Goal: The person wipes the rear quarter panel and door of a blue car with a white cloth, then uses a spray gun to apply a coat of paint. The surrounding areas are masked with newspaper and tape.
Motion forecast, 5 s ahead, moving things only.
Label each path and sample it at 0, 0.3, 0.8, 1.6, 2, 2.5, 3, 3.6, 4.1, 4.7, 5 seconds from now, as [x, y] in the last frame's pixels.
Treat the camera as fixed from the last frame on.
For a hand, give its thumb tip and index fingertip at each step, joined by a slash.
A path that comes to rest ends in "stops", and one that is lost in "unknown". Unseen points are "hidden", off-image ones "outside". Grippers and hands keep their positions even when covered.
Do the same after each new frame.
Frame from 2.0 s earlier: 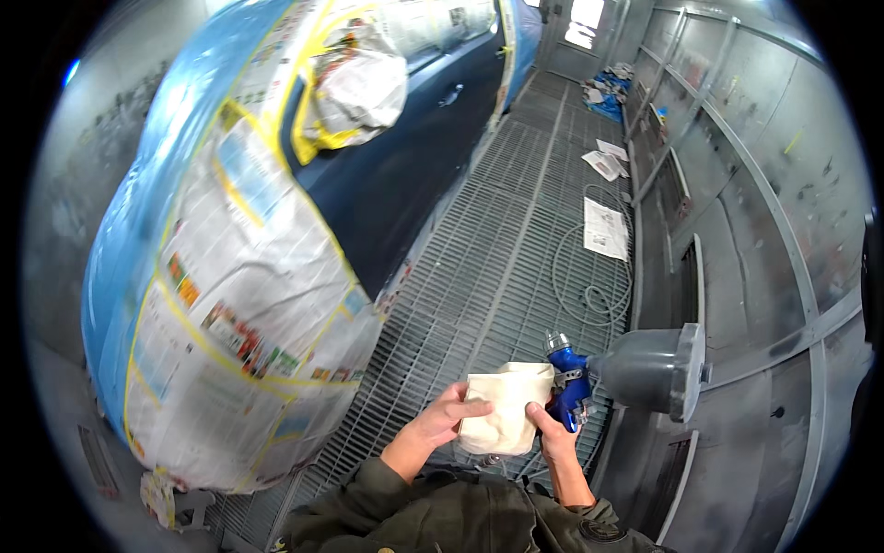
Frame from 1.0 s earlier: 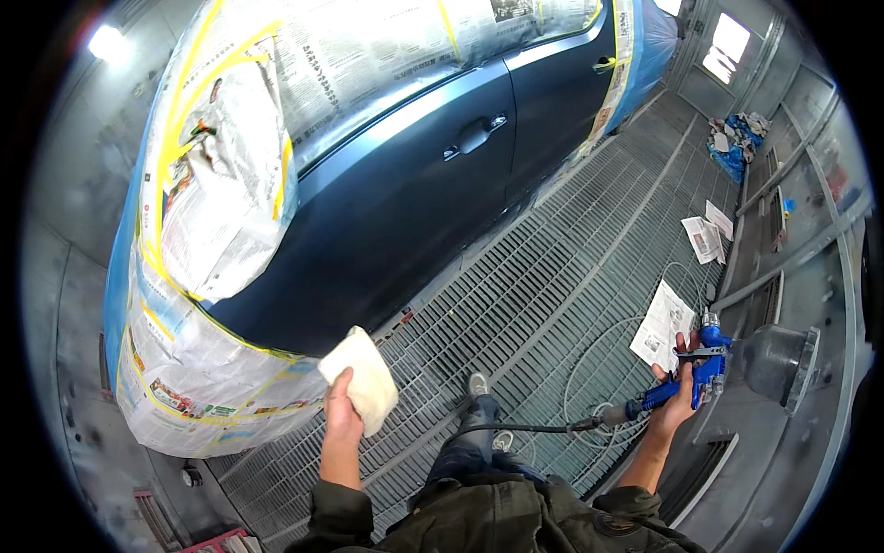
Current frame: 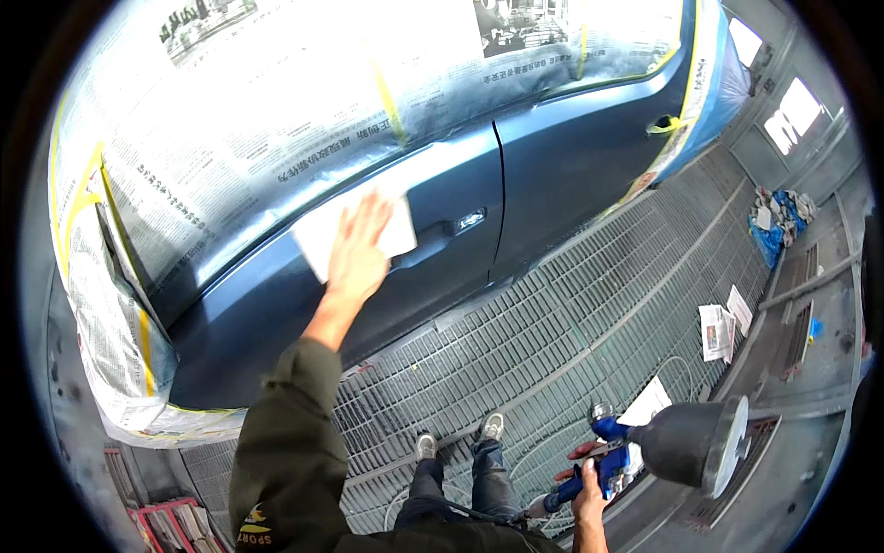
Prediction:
white wiping cloth: [354, 229] [475, 165] [227, 320] [226, 315] [340, 312] [356, 277] [316, 305] [381, 351] [327, 320] [151, 390] [161, 389]
blue spray gun with gray cup: [642, 451] [639, 429] [591, 433] [497, 415] [470, 389] [484, 377] [495, 389] [502, 398] [515, 375] [468, 362] [461, 363]
left hand: [378, 248]/[387, 202] [491, 182]/[513, 149] [267, 317]/[238, 289] [267, 311]/[242, 287] [356, 318]/[361, 307] [388, 284]/[383, 270] [354, 296]/[331, 288] [356, 355]/[373, 337] [364, 323]/[345, 311] [144, 367]/[128, 370] [160, 371]/[143, 365]
right hand: [586, 461]/[589, 447] [586, 447]/[587, 431] [534, 452]/[537, 435] [463, 440]/[459, 414] [452, 406]/[440, 400] [464, 395]/[452, 390] [477, 405]/[467, 395] [485, 412]/[473, 403] [493, 388]/[478, 382] [451, 382]/[441, 378] [443, 382]/[435, 377]

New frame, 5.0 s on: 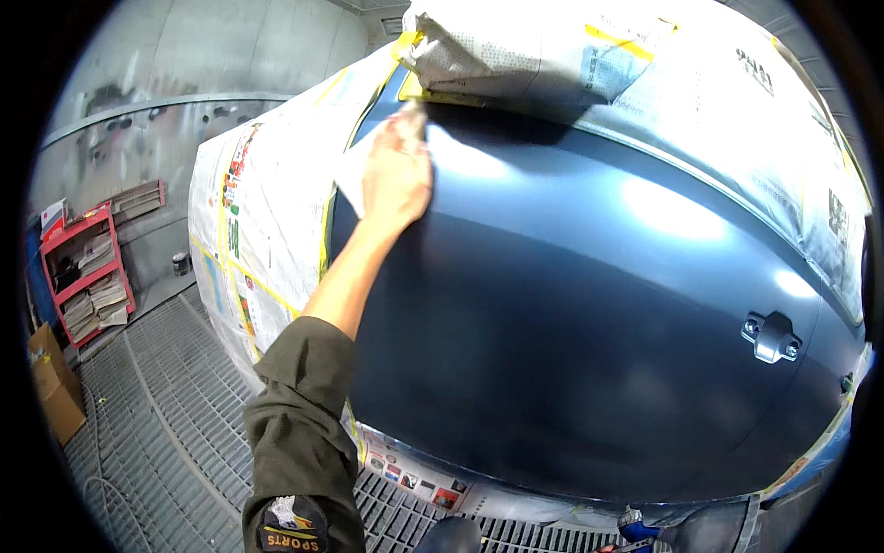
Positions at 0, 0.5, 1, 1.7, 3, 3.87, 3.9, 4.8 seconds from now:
white wiping cloth: [373, 155] [361, 119] [652, 193] [738, 228] [643, 301] [363, 269] [340, 265] [348, 380]
blue spray gun with gray cup: [670, 532] [662, 545] [660, 551] outside [664, 541] [676, 535] [671, 533] [647, 533]
left hand: [424, 142]/[412, 119] [398, 116]/[379, 109] [692, 231]/[700, 194] [751, 272]/[761, 241] [660, 346]/[684, 301] [427, 287]/[397, 246] [387, 262]/[351, 229] [371, 362]/[338, 357]
right hand: [623, 552]/[602, 546] outside/[600, 549] outside outside outside outside stops

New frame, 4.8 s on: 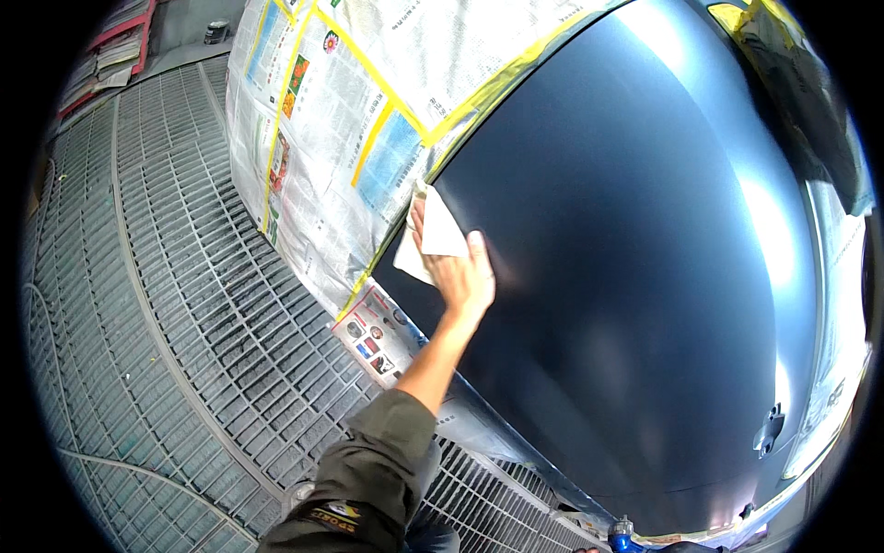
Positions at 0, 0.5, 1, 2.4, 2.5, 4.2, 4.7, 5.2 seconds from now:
white wiping cloth: [431, 235] [407, 258] [467, 245] [543, 162] [576, 135] [742, 425] [657, 476] [616, 480]
blue spray gun with gray cup: [626, 536] [622, 535] [623, 545] outside outside outside outside outside
left hand: [481, 228]/[431, 197] [452, 259]/[410, 227] [530, 250]/[472, 219] [594, 212]/[590, 155] [650, 193]/[638, 126] [711, 455]/[742, 448] [650, 484]/[659, 486] [600, 485]/[616, 494]
right hand: outside/[589, 548] outside/[591, 549] outside outside outside outside outside outside

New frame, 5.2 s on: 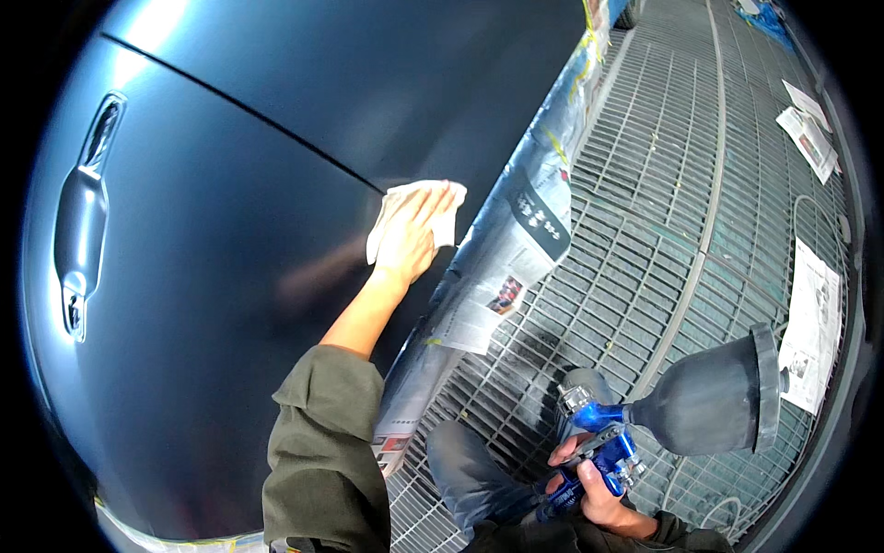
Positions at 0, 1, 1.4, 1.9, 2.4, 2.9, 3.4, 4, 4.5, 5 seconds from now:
white wiping cloth: [416, 217] [347, 401] [377, 299] [297, 452] [259, 410] [267, 300] [125, 431] [150, 215] [319, 265] [202, 533]
blue spray gun with gray cup: [639, 426] [609, 437] [620, 451] [547, 478] [551, 514] [607, 494] [594, 455] [597, 452] [630, 433] [535, 452]
left hand: [431, 240]/[447, 198] [364, 406]/[375, 378] [391, 308]/[393, 275] [312, 457]/[310, 432] [281, 403]/[254, 385] [310, 287]/[256, 269] [142, 380]/[102, 383] [210, 170]/[162, 129] [336, 255]/[331, 221] [177, 500]/[178, 515]
right hand: [579, 463]/[562, 449] [557, 477]/[546, 461] [563, 488]/[556, 468] [506, 510]/[502, 491] [507, 532]/[503, 505] [549, 520]/[542, 496] [534, 490]/[518, 479] [530, 489]/[517, 478] [574, 473]/[548, 465] [510, 480]/[500, 462]

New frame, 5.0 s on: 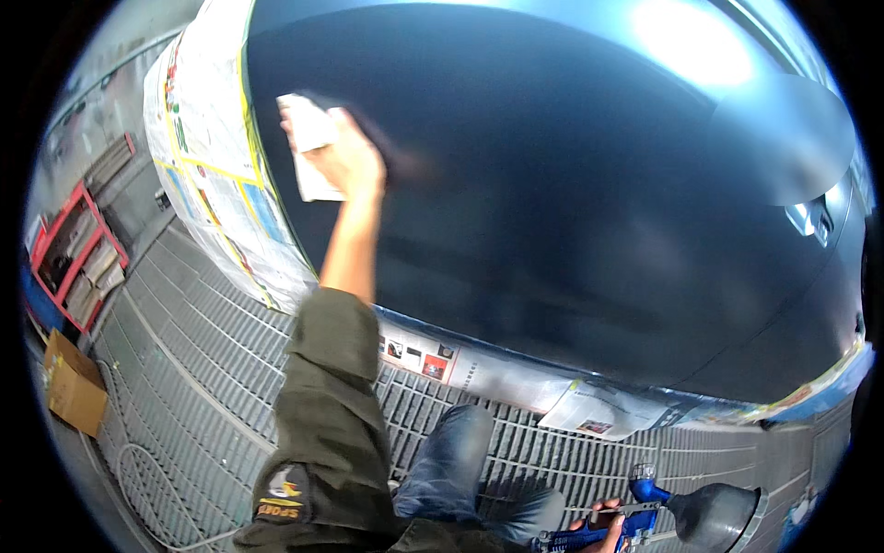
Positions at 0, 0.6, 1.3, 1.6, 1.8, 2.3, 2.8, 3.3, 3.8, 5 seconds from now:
white wiping cloth: [312, 145] [323, 203] [338, 246] [336, 260] [315, 166] [303, 160] [346, 130] [276, 80] [271, 59] [345, 291]
blue spray gun with gray cup: [670, 512] [659, 487] [643, 462] [645, 463] [634, 458] [631, 453] [634, 459] [632, 458] [626, 450] [664, 507]
left hand: [382, 108]/[333, 98] [370, 189]/[327, 173] [371, 229]/[336, 219] [344, 226]/[320, 238] [352, 130]/[300, 131] [344, 128]/[292, 121] [410, 115]/[353, 90] [339, 24]/[284, 21] [335, 17]/[284, 3] [340, 271]/[339, 280]
right hand: [622, 514]/[608, 500] [612, 496]/[601, 490] [605, 491]/[606, 480] [608, 495]/[609, 482] [590, 499]/[599, 481] [601, 484]/[601, 476] [595, 485]/[593, 475] [592, 486]/[586, 473] [586, 479]/[577, 468] [616, 514]/[617, 503]

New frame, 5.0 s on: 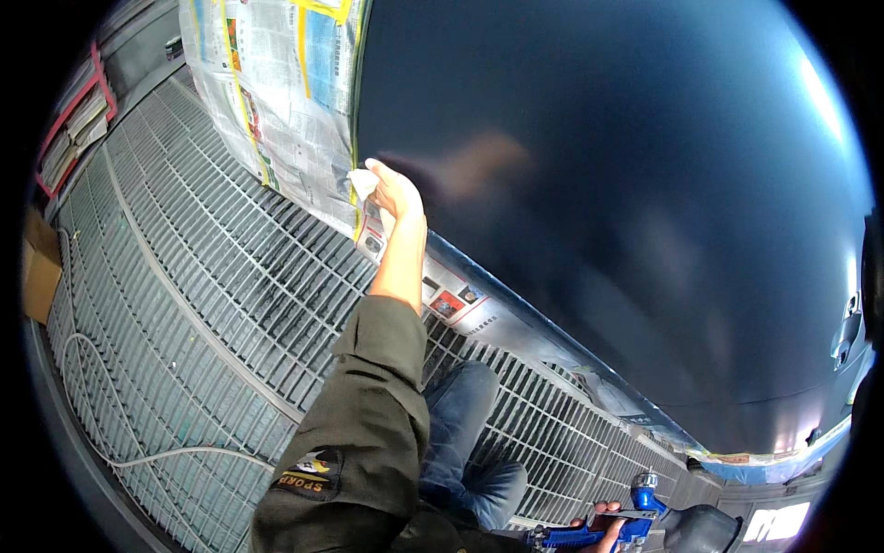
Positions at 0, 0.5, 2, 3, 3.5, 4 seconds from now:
white wiping cloth: [367, 188] [461, 260] [407, 215] [426, 207] [631, 360] [590, 339]
blue spray gun with gray cup: [656, 520] [660, 518] [637, 529] [618, 540] outside outside
left hand: [372, 162]/[360, 172] [465, 222]/[432, 225] [416, 205]/[440, 222] [414, 214]/[452, 235] [616, 372]/[636, 383] [575, 349]/[597, 360]
right hand: [616, 518]/[611, 505] [617, 514]/[610, 501] [600, 529]/[590, 515] [587, 531]/[578, 515] [596, 546]/[584, 531] outside/[598, 539]

